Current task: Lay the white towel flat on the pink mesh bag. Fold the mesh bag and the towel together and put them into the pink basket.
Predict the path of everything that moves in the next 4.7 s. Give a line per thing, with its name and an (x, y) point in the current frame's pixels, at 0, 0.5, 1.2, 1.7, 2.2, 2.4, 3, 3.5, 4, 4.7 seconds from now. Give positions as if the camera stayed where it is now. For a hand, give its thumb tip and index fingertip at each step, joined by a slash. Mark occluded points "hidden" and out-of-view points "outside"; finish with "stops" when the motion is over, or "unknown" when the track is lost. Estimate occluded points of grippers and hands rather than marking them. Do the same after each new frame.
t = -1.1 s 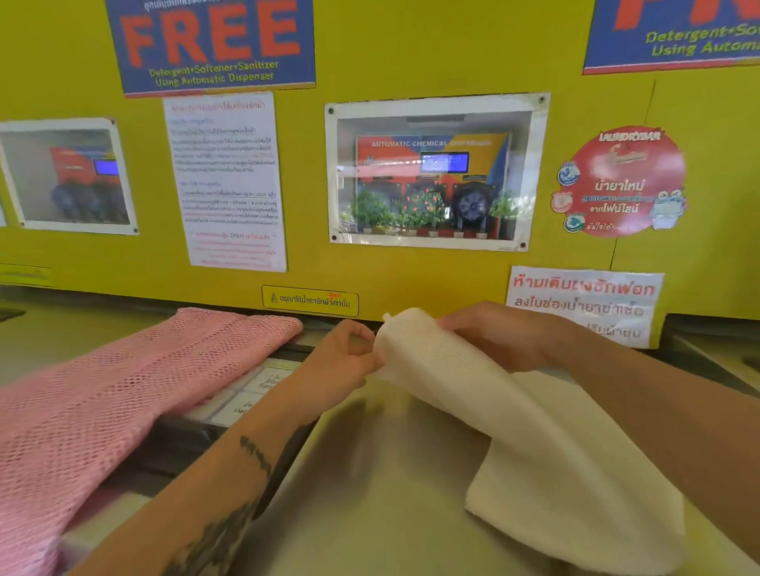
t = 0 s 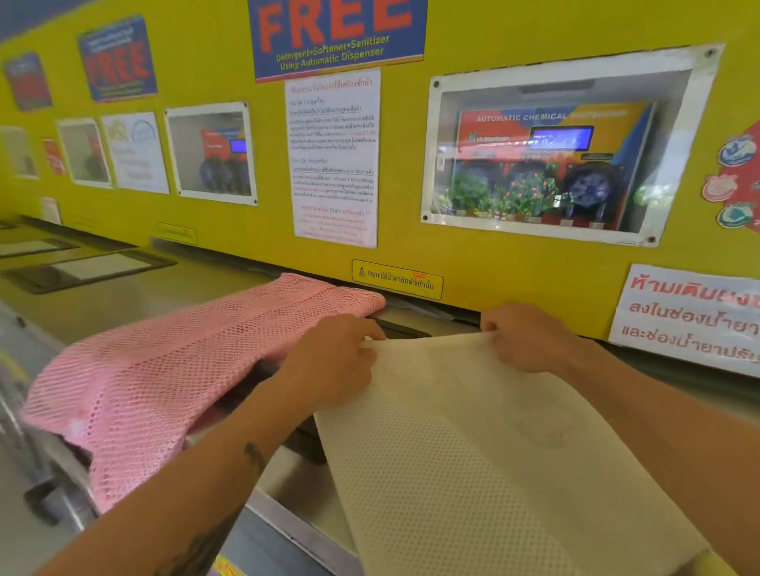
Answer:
white towel: (493, 457) (287, 366) (188, 376) (152, 364) (184, 354) (165, 349) (159, 336) (301, 240) (313, 299) (325, 360)
pink mesh bag: (190, 362) (190, 362) (190, 362) outside (26, 459) outside (75, 399) (159, 307) (259, 315) (235, 326)
left hand: (369, 344)/(383, 332) (151, 281)/(174, 274) (76, 332)/(102, 318) (56, 450)/(87, 355) (102, 445)/(99, 362) (101, 426)/(95, 366) (24, 393)/(48, 397) (137, 257)/(132, 261) (229, 281)/(237, 255) (229, 312)/(242, 289)
right hand: (502, 336)/(487, 340) (300, 244)/(293, 242) (167, 345)/(184, 333) (54, 514)/(87, 393) (158, 480)/(148, 418) (135, 442)/(102, 411) (213, 390)/(184, 392) (266, 269)/(256, 236) (312, 253)/(313, 237) (285, 309)/(294, 299)

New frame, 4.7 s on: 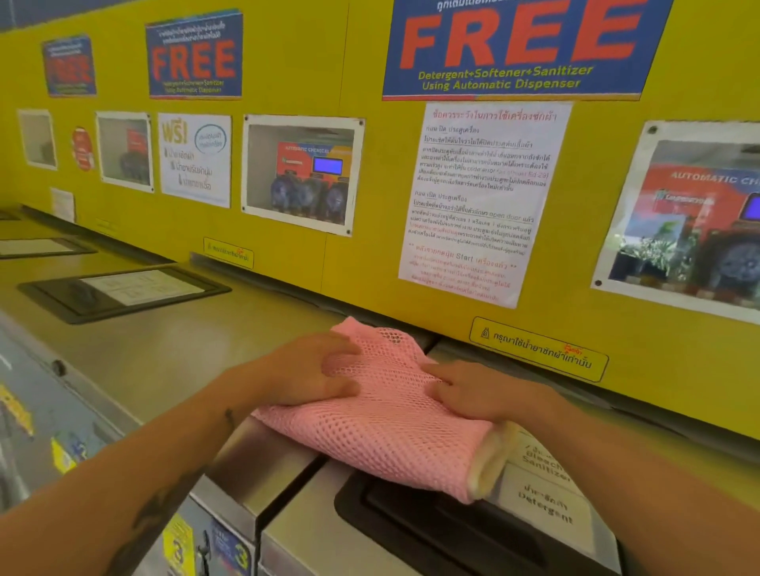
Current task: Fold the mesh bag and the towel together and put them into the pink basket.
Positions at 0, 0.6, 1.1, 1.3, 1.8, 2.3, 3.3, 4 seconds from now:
white towel: (489, 463) (449, 496) (434, 522) (426, 511) outside hidden hidden outside
pink mesh bag: (380, 410) (407, 421) (405, 428) (400, 423) (385, 436) outside outside outside
left hand: (359, 384)/(363, 348) (349, 387)/(317, 365) (359, 424)/(341, 381) (371, 447)/(347, 381) (296, 495)/(346, 399) unknown
right hand: (424, 383)/(419, 364) (436, 379)/(447, 338) (468, 428)/(439, 373) (464, 423)/(435, 376) (455, 438)/(406, 373) unknown

